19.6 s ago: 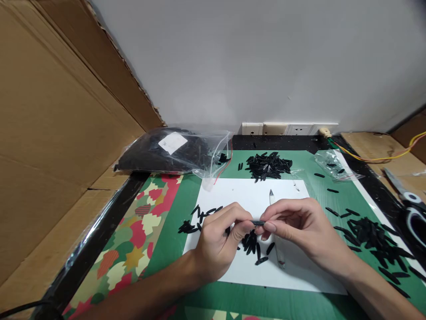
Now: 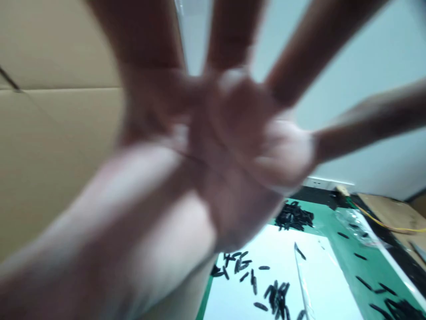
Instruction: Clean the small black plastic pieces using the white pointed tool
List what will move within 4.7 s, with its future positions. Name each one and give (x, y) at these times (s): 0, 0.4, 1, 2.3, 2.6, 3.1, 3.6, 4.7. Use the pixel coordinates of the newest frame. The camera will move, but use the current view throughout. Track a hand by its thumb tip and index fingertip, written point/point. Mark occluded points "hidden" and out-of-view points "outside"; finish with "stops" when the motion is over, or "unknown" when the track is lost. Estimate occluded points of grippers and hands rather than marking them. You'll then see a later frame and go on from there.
small black plastic piece: hidden hidden hidden (287, 230) (299, 246) (315, 270) (320, 276) (324, 294)

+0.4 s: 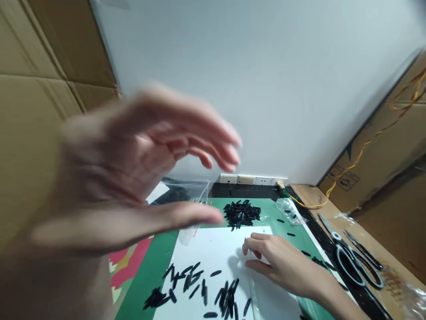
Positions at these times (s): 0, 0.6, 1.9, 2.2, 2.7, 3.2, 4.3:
small black plastic piece: hidden hidden (235, 236) (244, 249) (257, 268) (261, 271) (264, 288)
left hand: (223, 184)/(231, 134) (246, 226)/(242, 234) (232, 238)/(233, 240) (238, 256)/(239, 258) (249, 274)/(253, 274) (253, 278)/(258, 278) (253, 284)/(257, 286)
right hand: (249, 263)/(248, 262) (252, 252)/(260, 267) (251, 268)/(257, 248) (276, 300)/(276, 265) outside outside unknown

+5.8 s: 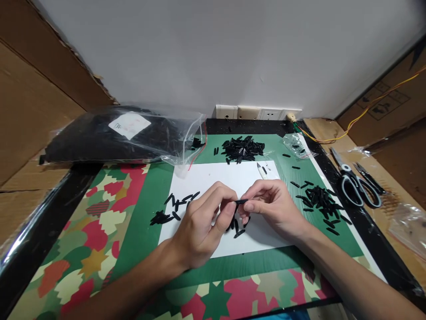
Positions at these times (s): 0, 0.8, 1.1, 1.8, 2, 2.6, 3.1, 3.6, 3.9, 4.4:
small black plastic piece: (241, 202) (238, 198) (237, 197) (239, 195) (238, 195) (235, 194) hidden hidden hidden hidden
bunch of black plastic pieces: (236, 226) (236, 226) (236, 226) (236, 226) (236, 226) (236, 226) (236, 226) (236, 226) (231, 227) (223, 222)
left hand: (230, 205)/(237, 210) (231, 195)/(233, 209) (231, 194)/(233, 211) (228, 193)/(234, 209) (229, 198)/(233, 205) (226, 196)/(231, 204) (230, 204)/(230, 212) (219, 208)/(214, 217) (240, 229)/(246, 220) (230, 223)/(232, 224)
right hand: (241, 210)/(244, 204) (240, 203)/(242, 196) (242, 197)/(242, 193) (244, 194)/(245, 191) (244, 194)/(244, 191) (237, 195)/(236, 195) (248, 163)/(244, 160) (238, 162)/(240, 160) stops

